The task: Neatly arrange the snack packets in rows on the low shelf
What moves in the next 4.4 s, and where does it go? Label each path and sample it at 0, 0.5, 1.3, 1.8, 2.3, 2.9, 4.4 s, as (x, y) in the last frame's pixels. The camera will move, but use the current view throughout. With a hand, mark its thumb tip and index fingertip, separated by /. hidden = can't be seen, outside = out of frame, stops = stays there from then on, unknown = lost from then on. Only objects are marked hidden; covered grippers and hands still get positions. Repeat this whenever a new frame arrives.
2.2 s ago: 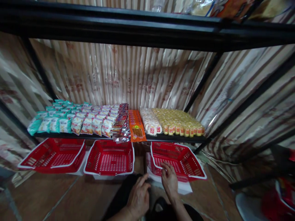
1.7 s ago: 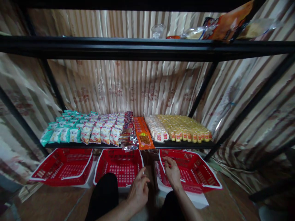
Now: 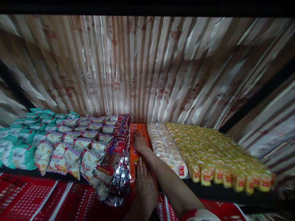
left hand: (150, 176)/(149, 161) (148, 172)/(146, 161) (146, 172)/(147, 162) (148, 172)/(146, 162) (147, 174)/(146, 162) (151, 173)/(148, 160) (89, 211)/(98, 187)
right hand: (134, 142)/(130, 136) (131, 139)/(131, 134) (132, 137)/(132, 133) (132, 133)/(132, 129) (139, 145)/(136, 136) (141, 159)/(138, 150) (115, 161)/(118, 151)

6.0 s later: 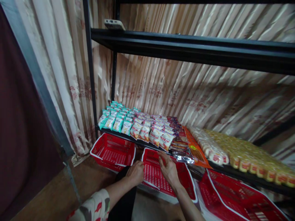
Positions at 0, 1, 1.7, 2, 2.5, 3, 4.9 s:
left hand: (141, 170)/(146, 171) (106, 160)/(112, 162) (115, 152)/(120, 154) (120, 153)/(125, 155) (134, 159)/(139, 161) (144, 165)/(149, 165) (143, 175)/(150, 175)
right hand: (160, 158)/(157, 154) (139, 149)/(138, 145) (154, 139)/(155, 136) (154, 139)/(155, 136) (163, 143)/(164, 139) (165, 143)/(164, 139) (179, 136)/(178, 134)

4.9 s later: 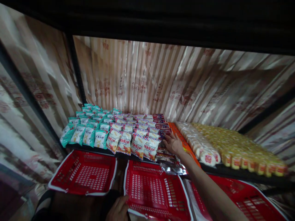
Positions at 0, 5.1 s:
right hand: (165, 141)/(165, 137) outside

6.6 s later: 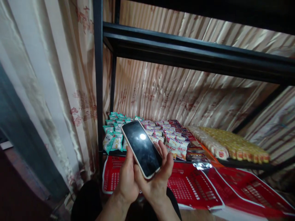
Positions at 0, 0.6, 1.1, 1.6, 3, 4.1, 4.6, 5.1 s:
smartphone in white case: (142, 149) (157, 169) (160, 171) (157, 171) (152, 176) (149, 176) (146, 178) (146, 177)
left hand: (132, 145)/(145, 140) (143, 159)/(168, 163) (149, 161)/(170, 165) (149, 165)/(163, 165) (142, 171)/(157, 170) (139, 171)/(154, 169) (137, 173)/(151, 171) (138, 172)/(151, 171)
right hand: (138, 164)/(170, 152) (175, 185)/(181, 165) (171, 184)/(174, 167) (169, 182)/(169, 167) (171, 185)/(162, 170) (168, 187)/(159, 172) (164, 188)/(157, 173) (163, 186)/(157, 174)

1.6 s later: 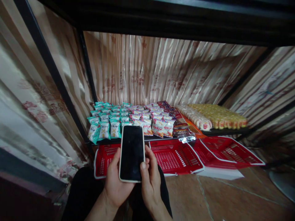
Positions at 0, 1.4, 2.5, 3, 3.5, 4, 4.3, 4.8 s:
smartphone in white case: (132, 153) (128, 160) (125, 160) (122, 162) (122, 161) (123, 161) (121, 162) (123, 160)
left hand: (124, 149)/(137, 147) (118, 156)/(131, 153) (116, 157)/(129, 153) (112, 159)/(124, 155) (114, 158)/(126, 155) (114, 159)/(126, 155) (112, 160)/(124, 156) (113, 155)/(125, 154)
right hand: (143, 162)/(146, 148) (144, 165)/(140, 152) (142, 167)/(138, 154) (138, 168)/(135, 155) (138, 167)/(135, 156) (139, 167)/(136, 155) (138, 169)/(135, 156) (140, 167)/(137, 153)

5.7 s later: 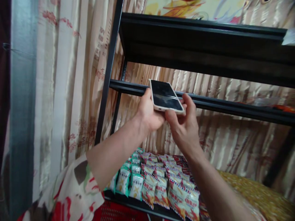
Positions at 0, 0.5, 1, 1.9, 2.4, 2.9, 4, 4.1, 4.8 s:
smartphone in white case: (165, 96) (155, 81) hidden hidden hidden hidden hidden hidden hidden
teal snack packet: (99, 177) (99, 177) (99, 177) (99, 177) (99, 177) (101, 172) stops
teal snack packet: (110, 178) (110, 178) (110, 178) (110, 178) (110, 178) (110, 178) (110, 171) stops
teal snack packet: (123, 182) (123, 182) (123, 182) (123, 182) (120, 177) (118, 174) stops
teal snack packet: (136, 187) (136, 187) (136, 187) (135, 180) (139, 181) stops
left hand: (151, 89)/(175, 87) (145, 76)/(158, 79) (131, 169)/(136, 164) (133, 212)/(137, 196) (123, 205)/(127, 198) (101, 189)/(104, 172) (105, 185)/(104, 171) (105, 184)/(103, 172) (108, 183)/(103, 171)
right hand: (167, 110)/(182, 94) (156, 77)/(160, 80) (144, 148)/(144, 142) (138, 171)/(137, 168) (119, 169)/(118, 166) (110, 167)/(112, 165) (112, 168)/(111, 159) (111, 169)/(111, 160) (118, 184)/(116, 177)

